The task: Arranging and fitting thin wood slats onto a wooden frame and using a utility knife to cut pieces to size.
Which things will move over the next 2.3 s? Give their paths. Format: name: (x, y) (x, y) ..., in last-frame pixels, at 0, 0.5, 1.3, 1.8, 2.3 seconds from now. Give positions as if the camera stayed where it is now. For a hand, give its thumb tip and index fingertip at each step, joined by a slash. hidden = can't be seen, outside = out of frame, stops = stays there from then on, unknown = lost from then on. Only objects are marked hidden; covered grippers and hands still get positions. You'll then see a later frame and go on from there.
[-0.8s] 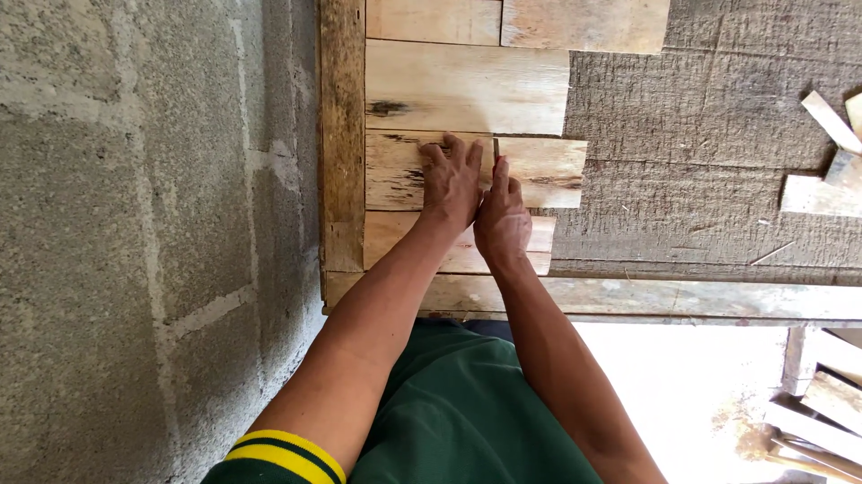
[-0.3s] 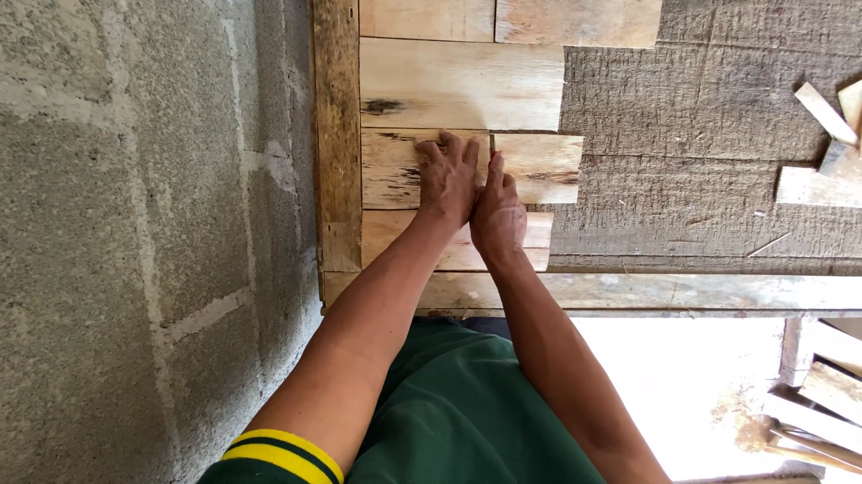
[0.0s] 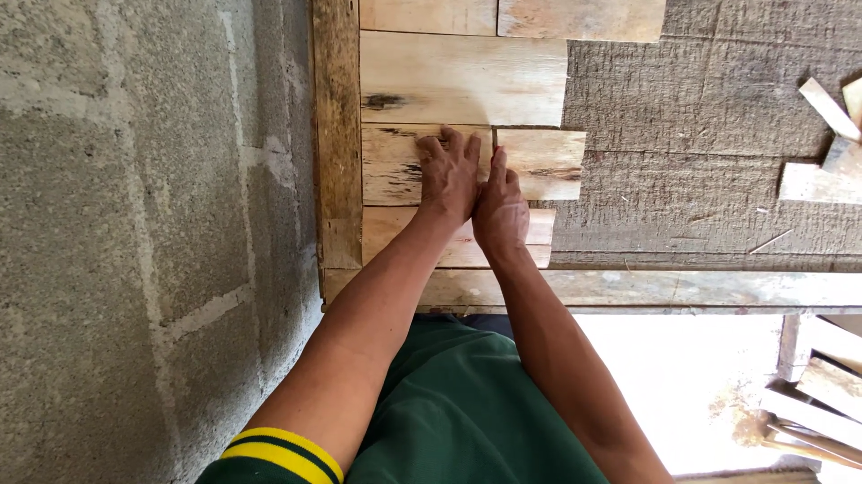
red utility knife: (496, 152) (494, 152) (494, 158) (626, 198) (681, 254)
left hand: (478, 188)/(468, 129) (482, 184)/(467, 129) (475, 180)/(464, 134) (452, 169)/(465, 140) (454, 189)/(481, 140)
right hand: (482, 188)/(510, 149) (481, 185)/(507, 147) (486, 188)/(503, 152) (611, 210)/(636, 187) (666, 268)/(686, 258)

